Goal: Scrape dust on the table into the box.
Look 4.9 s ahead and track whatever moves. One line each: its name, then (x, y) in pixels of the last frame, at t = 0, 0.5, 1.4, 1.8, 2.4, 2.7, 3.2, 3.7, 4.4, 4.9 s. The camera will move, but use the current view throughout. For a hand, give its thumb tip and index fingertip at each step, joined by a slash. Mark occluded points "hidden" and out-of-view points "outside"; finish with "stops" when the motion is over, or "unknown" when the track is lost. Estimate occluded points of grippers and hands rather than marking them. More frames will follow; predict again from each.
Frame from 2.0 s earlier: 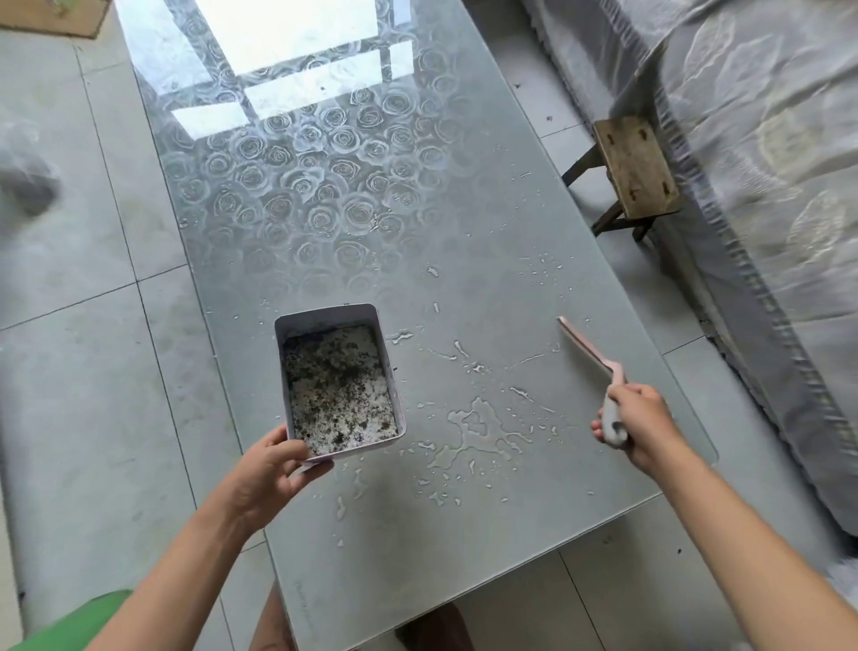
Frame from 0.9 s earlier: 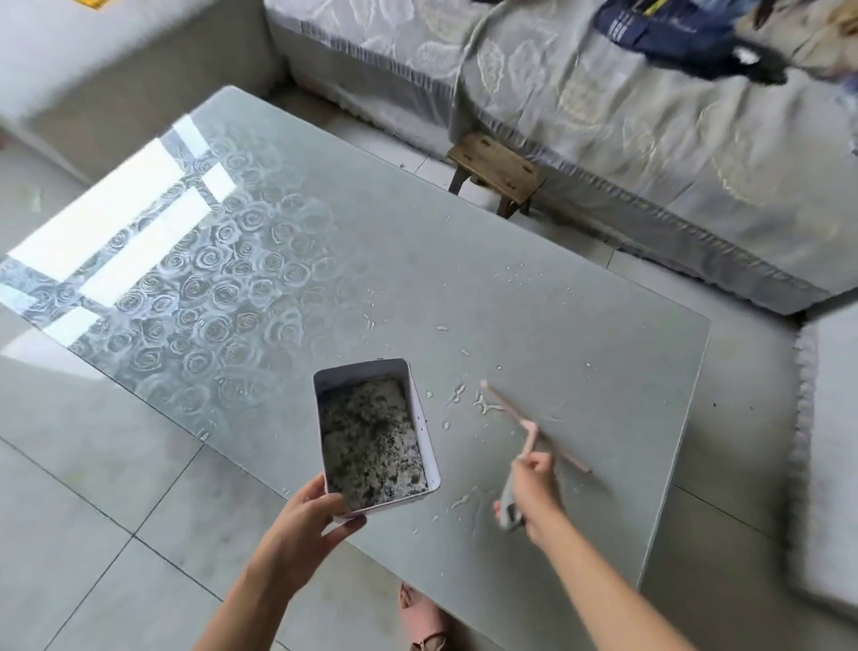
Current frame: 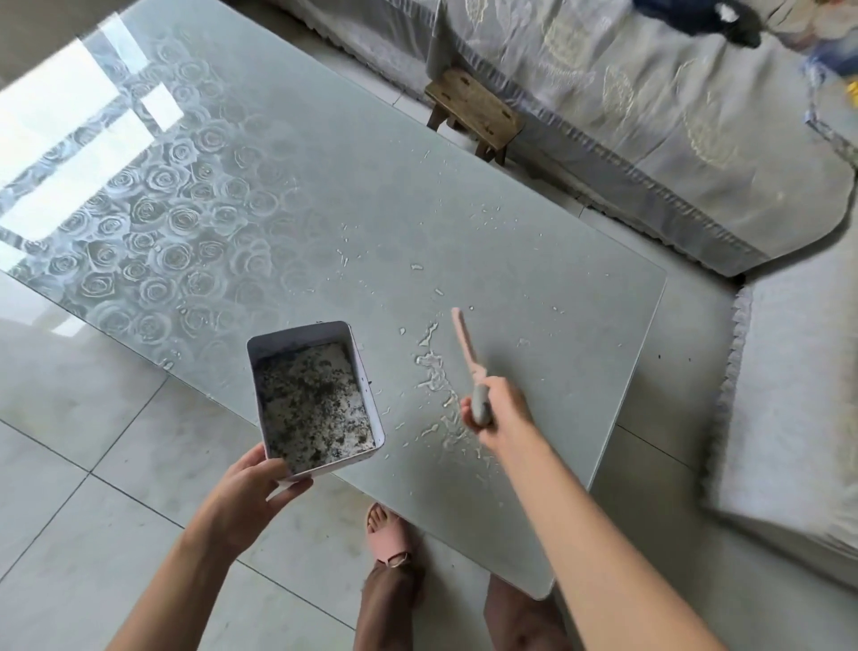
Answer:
small rectangular lilac box: (314, 400) (301, 411) (340, 396) (352, 394) (354, 384) (369, 384) (388, 384) (399, 387) (406, 390) (422, 387)
pink squeegee with grey grip: (479, 375) (448, 404) (395, 232) (441, 289) (370, 238) (467, 310) (525, 270) (576, 270) (595, 310) (554, 354)
left hand: (296, 474)/(306, 447) (282, 486)/(294, 455) (337, 467)/(342, 438) (368, 462)/(369, 436) (372, 451)/(367, 437) (386, 449)/(378, 445) (395, 450)/(391, 443) (398, 454)/(400, 435) (406, 457)/(407, 441) (425, 449)/(427, 436)
right hand: (483, 388)/(472, 389) (443, 420)/(437, 411) (411, 241)/(414, 239) (485, 310)/(474, 304) (391, 246)/(389, 247) (508, 329)/(496, 323) (539, 295)/(529, 294) (583, 278)/(574, 280) (600, 324)/(596, 328) (570, 372)/(563, 377)

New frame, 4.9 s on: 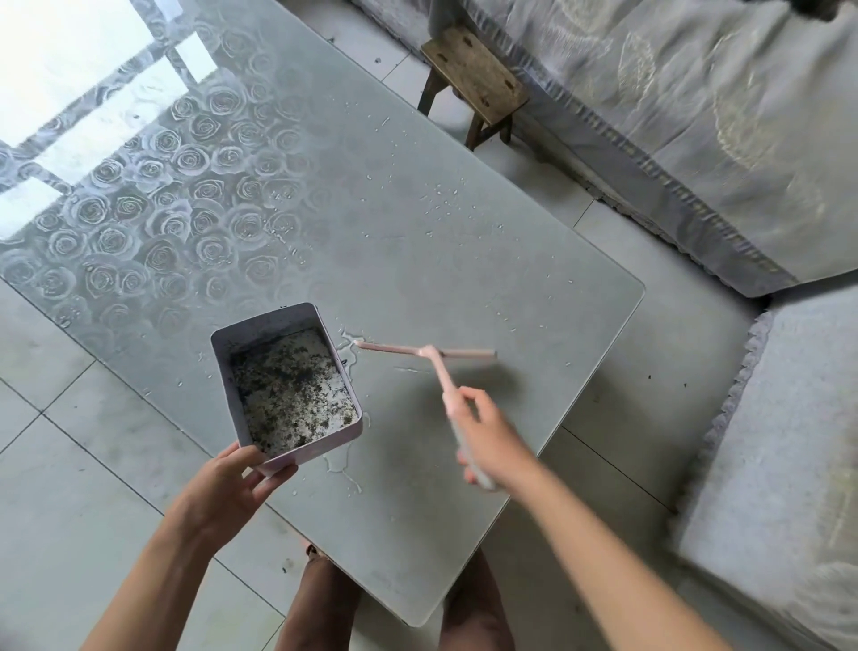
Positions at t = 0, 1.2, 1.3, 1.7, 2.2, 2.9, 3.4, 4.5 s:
small rectangular lilac box: (286, 387) (231, 470) (216, 481) (165, 520) (212, 504) (202, 499) (200, 499) (195, 496)
pink squeegee with grey grip: (441, 370) (440, 359) (403, 366) (394, 340) (363, 370) (343, 385) (265, 433) (207, 434)
left hand: (273, 457)/(274, 443) (244, 550)/(236, 542) (234, 558)/(216, 552) (193, 588)/(176, 567) (227, 566)/(210, 542) (218, 563)/(201, 534) (214, 562)/(199, 534) (208, 557)/(190, 535)
right hand: (451, 395)/(449, 398) (486, 345)/(507, 351) (449, 355)/(468, 360) (427, 304)/(456, 299) (400, 337)/(422, 334) (379, 355)/(406, 348) (302, 399)/(329, 391) (230, 401)/(264, 382)

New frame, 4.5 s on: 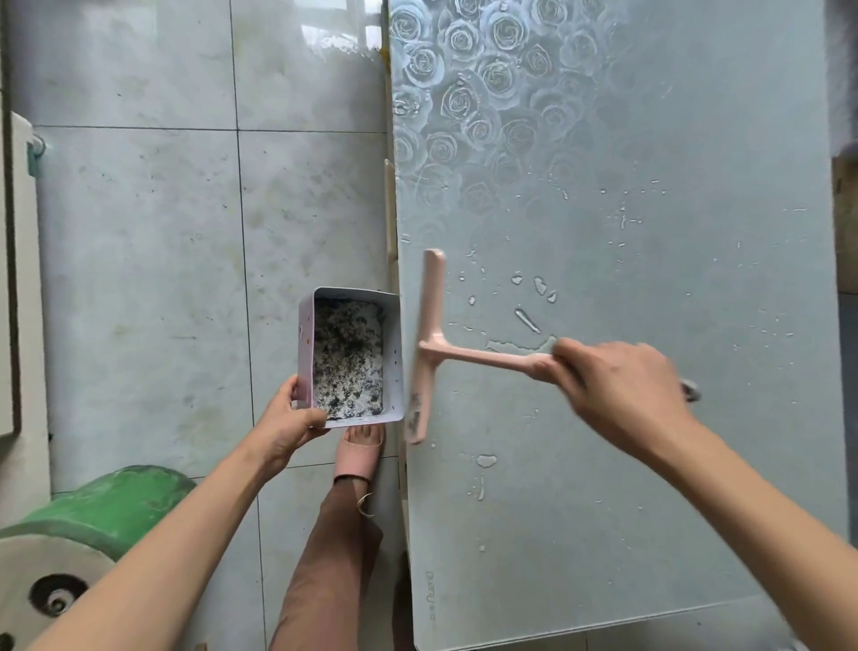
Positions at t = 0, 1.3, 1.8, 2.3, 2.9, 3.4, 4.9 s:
small rectangular lilac box: (350, 357) (353, 321) (352, 295) (354, 279) (355, 293) (359, 295) (159, 386)
pink squeegee with grey grip: (469, 354) (464, 306) (458, 280) (464, 263) (640, 358) (509, 297) (396, 285)
left hand: (321, 421)/(319, 385) (321, 385)/(321, 354) (322, 362)/(321, 331) (320, 347)/(323, 317) (317, 360)/(318, 332) (319, 362)/(324, 331) (163, 439)/(143, 430)
right hand: (536, 358)/(567, 368) (529, 301)/(544, 313) (521, 271)/(542, 287) (521, 250)/(545, 266) (734, 379)/(731, 403) (582, 303)/(594, 320) (477, 392)/(500, 402)

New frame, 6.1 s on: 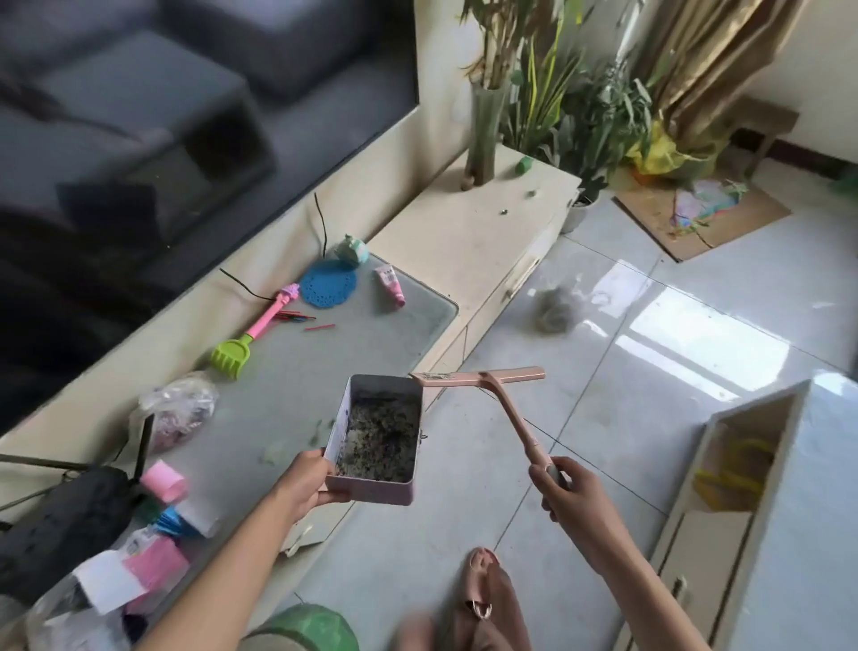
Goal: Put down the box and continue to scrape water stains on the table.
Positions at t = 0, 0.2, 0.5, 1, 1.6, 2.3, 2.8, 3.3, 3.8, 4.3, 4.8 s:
small rectangular lilac box: (377, 439) (374, 404) (366, 364) (367, 340) (360, 309) (513, 310) hidden hidden hidden hidden hidden
pink squeegee with grey grip: (504, 400) (491, 357) (468, 338) (433, 316) (453, 299) (810, 380) outside outside outside outside outside
left hand: (330, 482)/(348, 462) (327, 444)/(347, 424) (327, 397)/(341, 380) (334, 361)/(343, 352) (355, 314)/(365, 301) (812, 386)/(823, 414) outside outside (820, 371)/(827, 367) (808, 365)/(822, 370) (805, 360)/(830, 364)
right hand: (532, 473)/(536, 484) (519, 413)/(523, 422) (492, 384)/(497, 395) (436, 356)/(437, 360) (453, 344)/(456, 347) (826, 457)/(828, 454) outside outside outside outside outside

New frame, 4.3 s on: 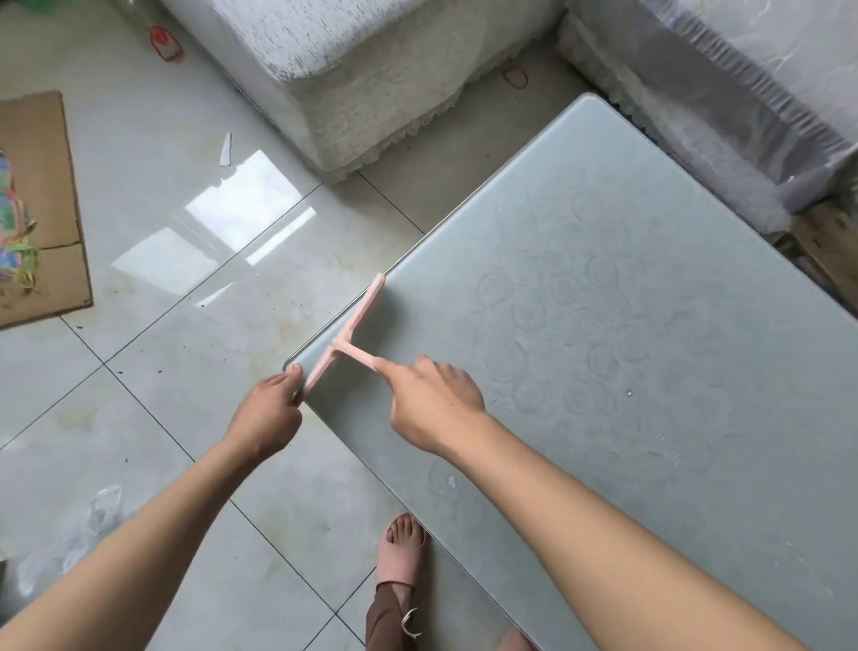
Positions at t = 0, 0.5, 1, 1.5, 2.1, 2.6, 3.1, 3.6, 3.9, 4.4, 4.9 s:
pink squeegee with grey grip: (361, 356) (436, 400) (438, 426) (444, 437) (497, 486) (639, 560) (546, 539) (645, 619) (657, 628) outside outside
left hand: (278, 405)/(295, 363) (269, 403)/(287, 350) (291, 400)/(299, 348) (349, 416)/(358, 370) (357, 413)/(354, 368) (356, 420)/(354, 370) (416, 468)/(434, 415) (467, 526)/(477, 473) (485, 560)/(487, 530) (508, 581)/(502, 557) (507, 570)/(504, 540)
right hand: (408, 383)/(368, 341) (483, 433)/(434, 379) (489, 463)/(452, 423) (495, 478)/(461, 430) (555, 534)/(518, 479) (700, 599)/(663, 561) (598, 586)/(568, 535) outside/(656, 606) outside/(673, 620) outside/(669, 650) outside

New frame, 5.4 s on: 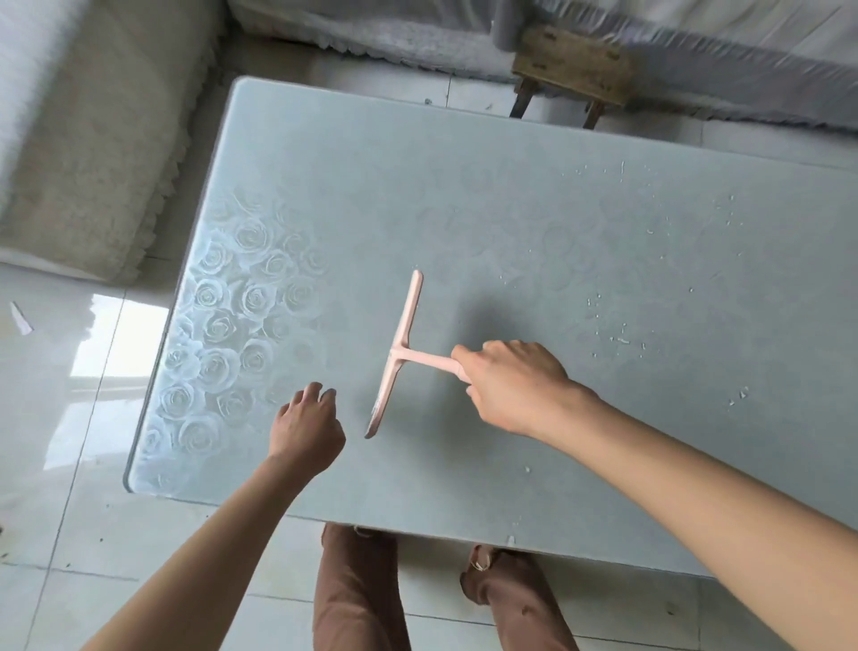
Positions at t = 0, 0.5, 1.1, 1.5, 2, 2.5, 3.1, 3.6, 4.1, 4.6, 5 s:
pink squeegee with grey grip: (428, 358) (349, 305) (325, 302) (487, 334) (291, 233) (294, 216) (291, 215) (284, 209) (226, 162) (235, 135) (317, 148)
left hand: (320, 415)/(328, 390) (247, 340)/(262, 307) (260, 323)/(283, 300) (270, 308)/(278, 309) (229, 265)/(241, 249) (211, 247)/(183, 226) (191, 228)/(207, 251) (190, 221)/(218, 266) (187, 223)/(208, 260) stops
right hand: (479, 373)/(466, 361) (389, 318)/(367, 302) (364, 317)/(344, 297) (519, 347)/(491, 319) (333, 247)/(321, 239) (344, 223)/(320, 203) (319, 211)/(307, 208) (332, 215)/(302, 188) (262, 153)/(248, 143) (257, 115)/(279, 121) (344, 137)/(352, 145)

